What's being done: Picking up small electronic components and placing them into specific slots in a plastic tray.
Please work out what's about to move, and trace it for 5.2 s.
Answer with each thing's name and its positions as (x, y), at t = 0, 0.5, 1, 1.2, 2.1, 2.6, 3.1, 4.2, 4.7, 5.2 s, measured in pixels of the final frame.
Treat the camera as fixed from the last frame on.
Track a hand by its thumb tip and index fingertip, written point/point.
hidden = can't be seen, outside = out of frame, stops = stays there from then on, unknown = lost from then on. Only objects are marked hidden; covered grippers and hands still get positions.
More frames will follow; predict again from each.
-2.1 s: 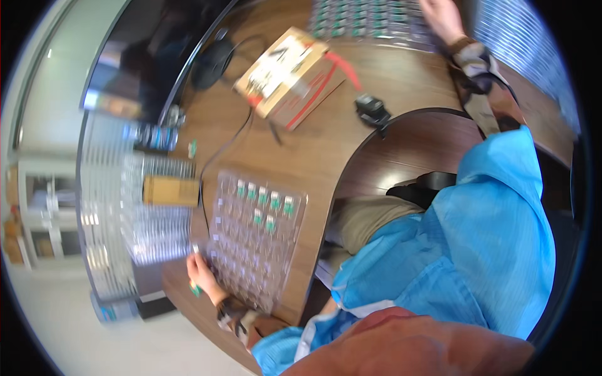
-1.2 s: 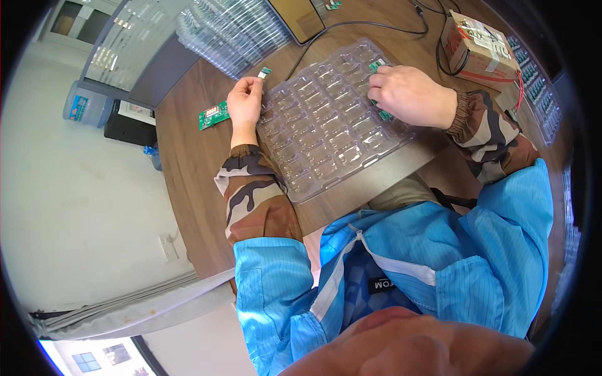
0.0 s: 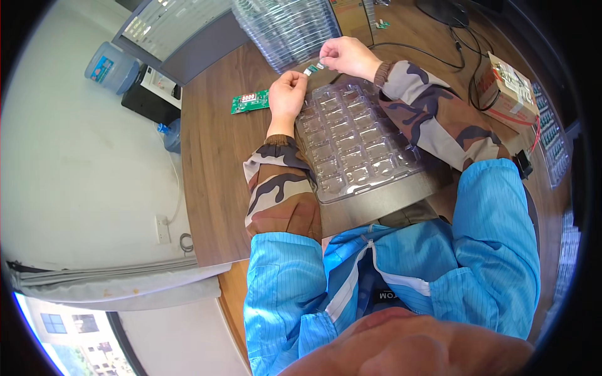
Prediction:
small green circuit board with white socket: (322, 65) (354, 67) (359, 80) stops
right hand: (323, 60)/(323, 58) (354, 65)/(351, 64) (360, 78)/(357, 77) (360, 79)/(356, 78) (361, 85)/(356, 77) (360, 83)/(358, 78) (359, 81)/(355, 78) (358, 73)/(356, 73) stops

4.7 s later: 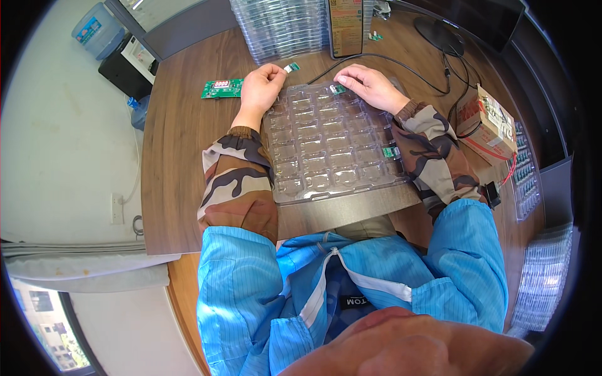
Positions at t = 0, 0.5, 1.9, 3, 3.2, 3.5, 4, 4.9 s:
small green circuit board with white socket: (293, 67) hidden (292, 67) (295, 67) (293, 67) (322, 62) hidden hidden
small green circuit board with white socket: (337, 89) (337, 89) (337, 89) (337, 89) (337, 89) (337, 89) (336, 88) (293, 67)
right hand: (341, 80)/(338, 79) (341, 80)/(338, 78) (476, 173)/(479, 161) (352, 76)/(352, 72) (295, 65)/(293, 57) (327, 57)/(326, 57) (344, 87)/(339, 81) (299, 63)/(299, 60)

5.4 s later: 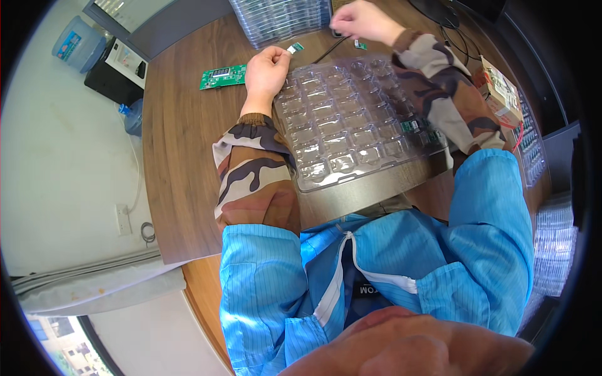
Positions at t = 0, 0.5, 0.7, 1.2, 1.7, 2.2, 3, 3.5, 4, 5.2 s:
small green circuit board with white socket: (360, 45) (360, 45) (360, 45) (360, 45) (360, 45) (360, 45) (360, 45) (360, 45) (360, 45) (440, 60)
small green circuit board with white socket: (296, 47) (292, 51) (289, 50) (284, 53) (287, 52) (287, 52) (287, 52) (287, 53) (290, 55) (283, 55)
white test cable plug: (291, 51) (284, 53) (281, 53) (275, 57) (279, 56) (279, 56) (280, 56) (278, 57) (281, 61) (272, 59)
left hand: (283, 58)/(281, 61) (282, 57)/(280, 60) (276, 56)/(274, 60) (273, 60)/(273, 63) (275, 58)/(273, 63) (276, 58)/(275, 62) (276, 58)/(275, 62) (277, 59)/(276, 64) (277, 63)/(275, 68) (261, 63)/(260, 68)
right hand: (332, 30)/(335, 34) (445, 96)/(445, 91) (487, 148)/(489, 142) (495, 167)/(494, 148) (497, 159)/(494, 152) (497, 162)/(493, 154) (494, 163)/(492, 153) (419, 75)/(423, 62) (342, 17)/(350, 5) (448, 68)/(445, 59)

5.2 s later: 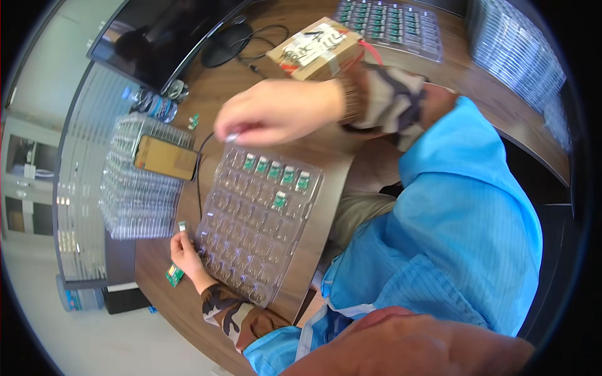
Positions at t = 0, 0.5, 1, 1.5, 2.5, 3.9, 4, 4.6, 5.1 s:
small green circuit board with white socket: (231, 137) (412, 32) hidden hidden hidden hidden hidden hidden hidden
small green circuit board with white socket: (182, 225) (175, 236) (172, 241) (176, 243) (183, 220) stops
white test cable plug: (182, 229) (175, 241) (172, 244) (177, 246) (184, 225) stops
left hand: (180, 240)/(183, 242) (175, 243)/(179, 246) (172, 246)/(177, 250) (176, 249)/(180, 251) (185, 229)/(187, 230) unknown
right hand: (236, 145)/(226, 141) (414, 33)/(410, 30) (412, 35)/(406, 35) (415, 19)/(410, 15) (236, 164)/(230, 160) (232, 168)/(231, 168) unknown

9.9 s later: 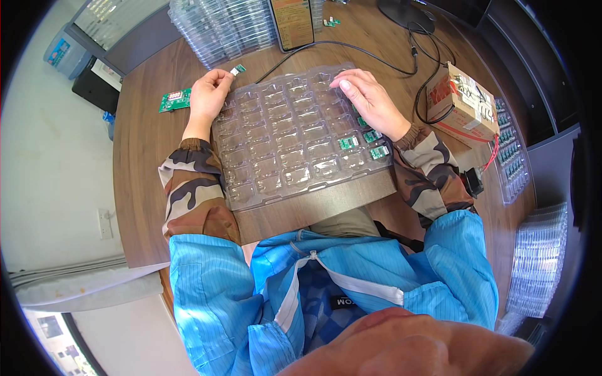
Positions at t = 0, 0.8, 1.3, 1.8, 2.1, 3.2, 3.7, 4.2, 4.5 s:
small green circuit board with white socket: (239, 70) (240, 69) (240, 69) (242, 66) (243, 67) (244, 65) (286, 51) (314, 60) hidden
white test cable plug: (233, 72) (234, 72) (234, 71) (237, 69) (238, 70) (241, 68) (244, 66) (239, 67) (236, 68)

